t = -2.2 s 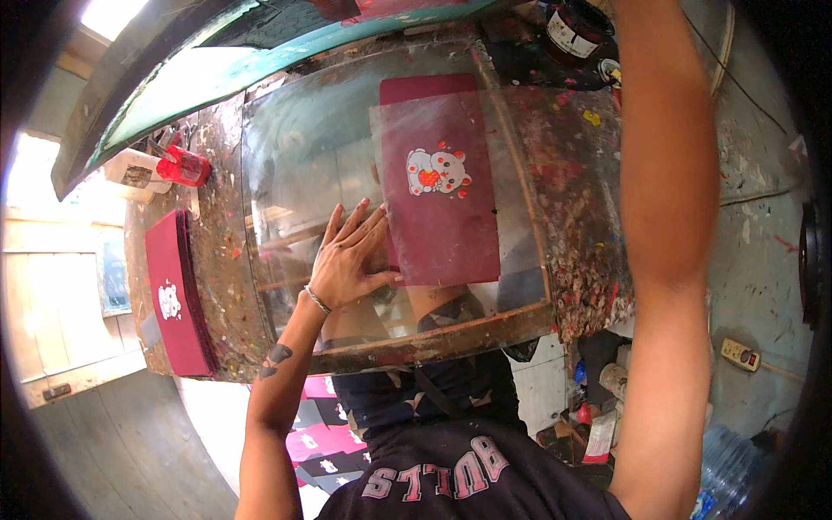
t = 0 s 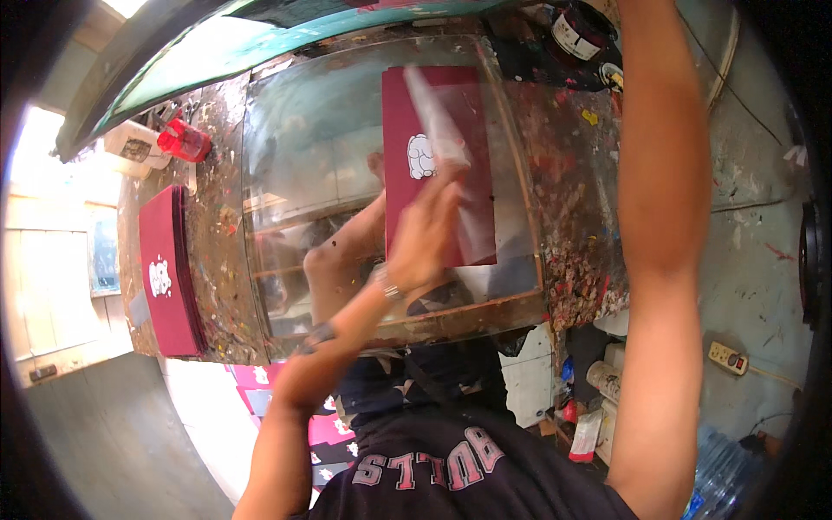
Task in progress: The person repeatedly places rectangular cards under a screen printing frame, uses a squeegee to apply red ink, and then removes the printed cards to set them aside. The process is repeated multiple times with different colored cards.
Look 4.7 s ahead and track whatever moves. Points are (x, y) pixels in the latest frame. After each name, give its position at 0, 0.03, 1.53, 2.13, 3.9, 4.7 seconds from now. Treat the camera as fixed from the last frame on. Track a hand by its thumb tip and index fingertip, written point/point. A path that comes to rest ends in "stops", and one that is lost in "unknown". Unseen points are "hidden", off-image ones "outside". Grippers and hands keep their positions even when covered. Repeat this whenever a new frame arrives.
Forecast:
wooden screen printing frame: (299, 18) (290, 15) (366, 140) (377, 132) outside outside
wooden squeegee: hidden hidden (440, 100) (459, 199) hidden hidden
transparent film with red print: (449, 156) (464, 145) (437, 162) stops
maroon card with hamster print: (438, 162) (438, 162) (438, 162) (438, 162) (322, 389) (321, 358)
left hand: (448, 222)/(437, 177) (466, 219)/(453, 174) (368, 267)/(356, 243) (371, 264)/(352, 241) (324, 430)/(323, 425) (336, 365)/(341, 359)
right hand: outside outside (460, 90)/(438, 80) (476, 206)/(459, 186) outside unknown

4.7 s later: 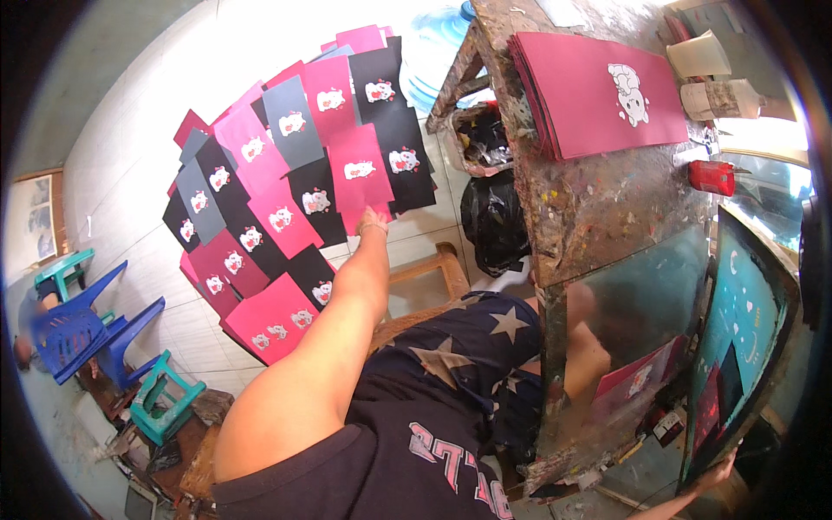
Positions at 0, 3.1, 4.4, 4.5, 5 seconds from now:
wooden screen printing frame: (738, 338) hidden (729, 400) (717, 397) (658, 344)
wooden squeegee: hidden hidden (728, 437) (706, 435) (628, 392)
maroon card with hamster print: (640, 378) (627, 375) (658, 448) stops
left hand: (362, 204)/(368, 206) (583, 366)/(621, 348) (661, 450)/(694, 432) (689, 418)/(738, 408) (588, 353)/(610, 340)

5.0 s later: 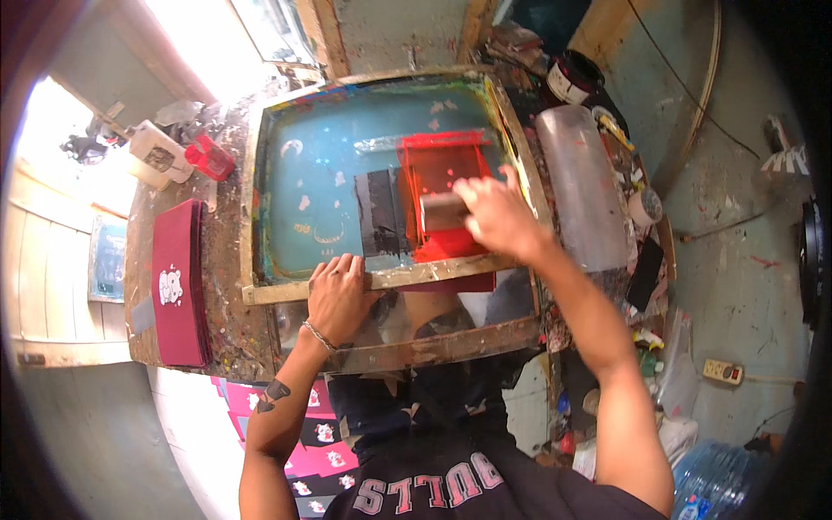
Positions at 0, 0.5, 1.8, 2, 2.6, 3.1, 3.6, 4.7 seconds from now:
wooden screen printing frame: (383, 179) (377, 182) (389, 123) (351, 76) (367, 41) (387, 24) (394, 24) (338, 58)
wooden squeegee: (458, 205) (456, 181) (483, 115) (459, 13) outside outside outside hidden
maroon card with hamster print: (455, 283) (455, 283) (455, 283) (440, 200) (379, 315) (328, 424) (298, 435) hidden
left hand: (378, 295)/(359, 273) (372, 302)/(361, 279) (356, 214)/(319, 164) (432, 285)/(422, 245) (337, 386)/(332, 381) (319, 468)/(320, 462) (322, 449)/(325, 451) (387, 278)/(380, 238)
right hand: (471, 213)/(464, 202) (479, 179)/(460, 167) (460, 141)/(505, 95) (443, 19)/(497, 20) outside outside outside outside

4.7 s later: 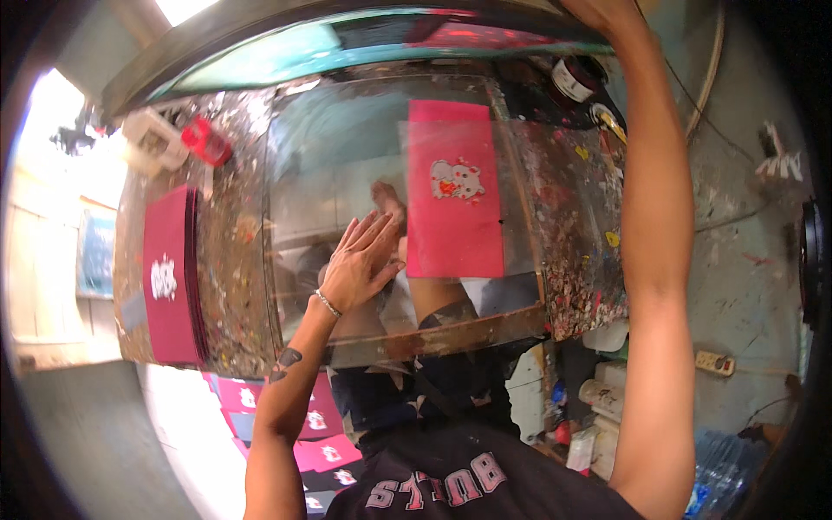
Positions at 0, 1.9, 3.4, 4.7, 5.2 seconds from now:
wooden screen printing frame: (370, 35) hidden (393, 167) (400, 41) (398, 18)
pink card with hamster print: (454, 186) (455, 189) (463, 274) (459, 193) (368, 313)
left hand: (398, 265)/(391, 224) (424, 254)/(418, 208) (395, 285)/(385, 261) (442, 299)/(440, 256) (343, 377)/(343, 369)

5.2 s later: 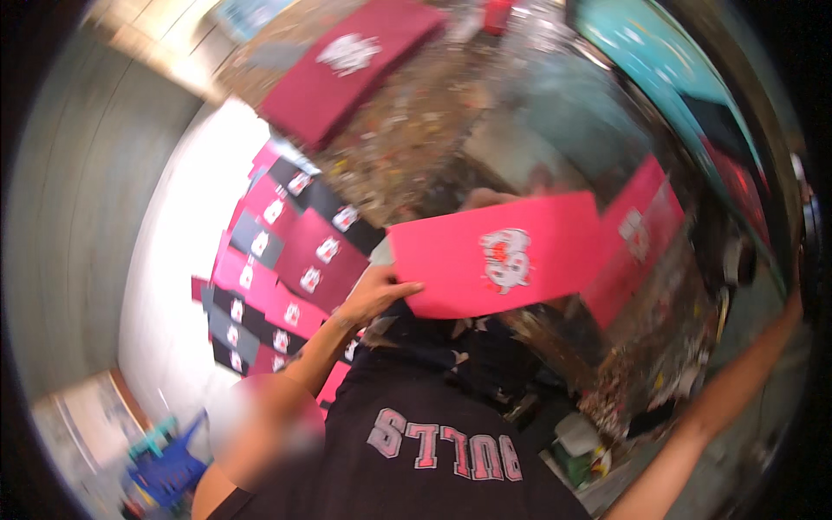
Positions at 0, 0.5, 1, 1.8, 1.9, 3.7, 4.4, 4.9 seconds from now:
wooden screen printing frame: (710, 112) (699, 92) (699, 109) (695, 134) (684, 115) (726, 124) (620, 182) (600, 181)
wooden squeegee: hidden hidden (797, 212) (793, 212) (785, 191) (790, 283) (625, 280) (616, 269)
pink card with hamster print: (499, 256) (290, 284) (265, 304) (296, 308) stops
left hand: (413, 282)/(414, 274) (271, 317)/(272, 318) (284, 326)/(286, 329) (445, 240)/(445, 224) (518, 233)/(529, 211) (573, 263)/(599, 222) (550, 249)/(557, 218) (531, 256)/(542, 231)

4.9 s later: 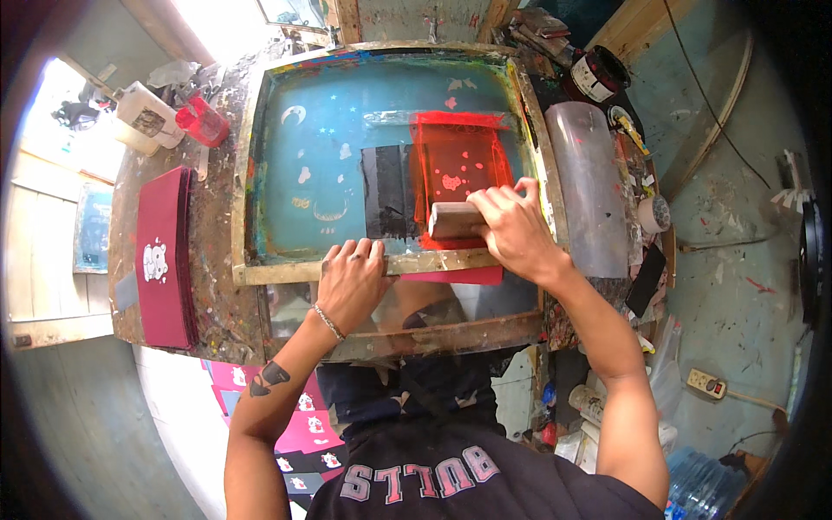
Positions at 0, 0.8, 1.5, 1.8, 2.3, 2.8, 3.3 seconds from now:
wooden screen printing frame: (387, 162) (392, 159) (402, 53) (367, 37) (432, 1) (420, 1) (410, 2)
wooden squeegee: (468, 218) (466, 189) (526, 7) outside outside outside outside
pink card with hamster print: (455, 276) (455, 276) (455, 276) (436, 202) (382, 278) (308, 414) (301, 457)
left hand: (387, 280)/(375, 253) (383, 284)/(372, 257) (428, 231)/(414, 184) (403, 304)/(399, 266) (349, 352)/(353, 357) (300, 460)/(300, 456) (329, 469)/(331, 466)
right hand: (486, 215)/(473, 197) (487, 187)/(472, 176) outside/(561, 17) outside outside unknown

